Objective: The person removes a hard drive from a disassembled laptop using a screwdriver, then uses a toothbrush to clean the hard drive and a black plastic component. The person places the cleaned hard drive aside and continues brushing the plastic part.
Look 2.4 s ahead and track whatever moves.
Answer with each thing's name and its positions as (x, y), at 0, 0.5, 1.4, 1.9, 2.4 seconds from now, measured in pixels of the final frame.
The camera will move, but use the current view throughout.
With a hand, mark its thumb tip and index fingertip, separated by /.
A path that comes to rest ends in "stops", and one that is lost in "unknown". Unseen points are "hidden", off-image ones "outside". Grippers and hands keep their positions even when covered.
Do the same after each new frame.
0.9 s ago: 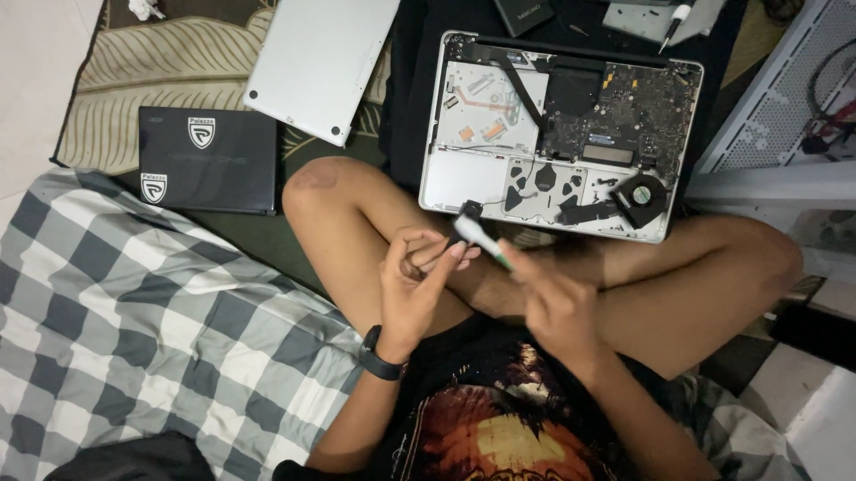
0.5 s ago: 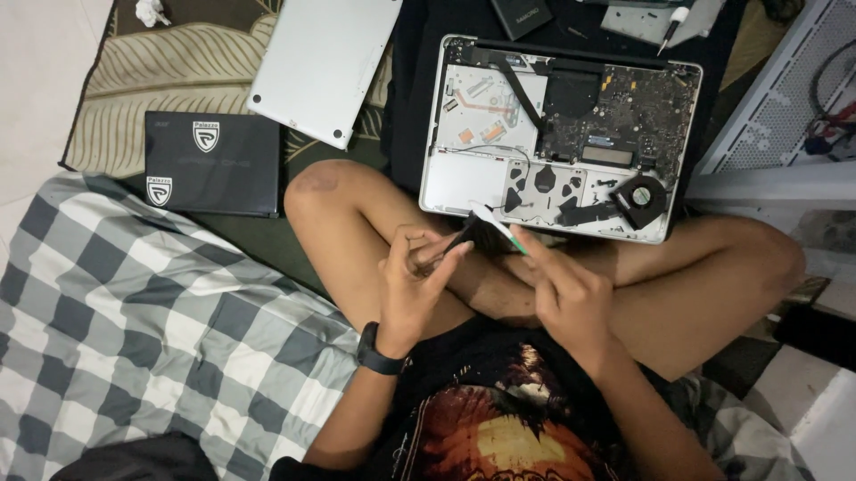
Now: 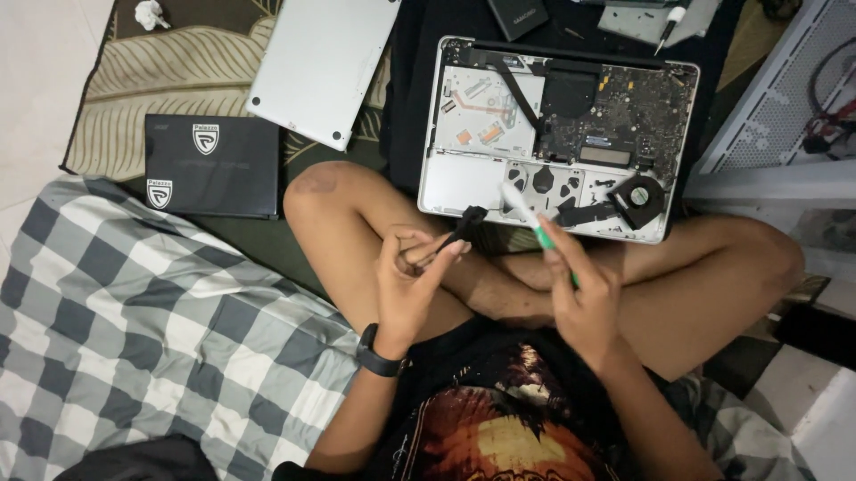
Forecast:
white and green toothbrush: (543, 237) (498, 252) (493, 242) (497, 260) (497, 266)
black plastic component with wire: (459, 231) (460, 227) (453, 233) (455, 212) (467, 201)
left hand: (460, 248)/(432, 238) (449, 242)/(430, 223) (443, 233)/(479, 230) (439, 218)/(481, 221) (448, 206)/(490, 210)
right hand: (552, 262)/(535, 233) (520, 275)/(502, 254) (511, 262)/(498, 233) (524, 273)/(505, 246) (527, 281)/(508, 254)

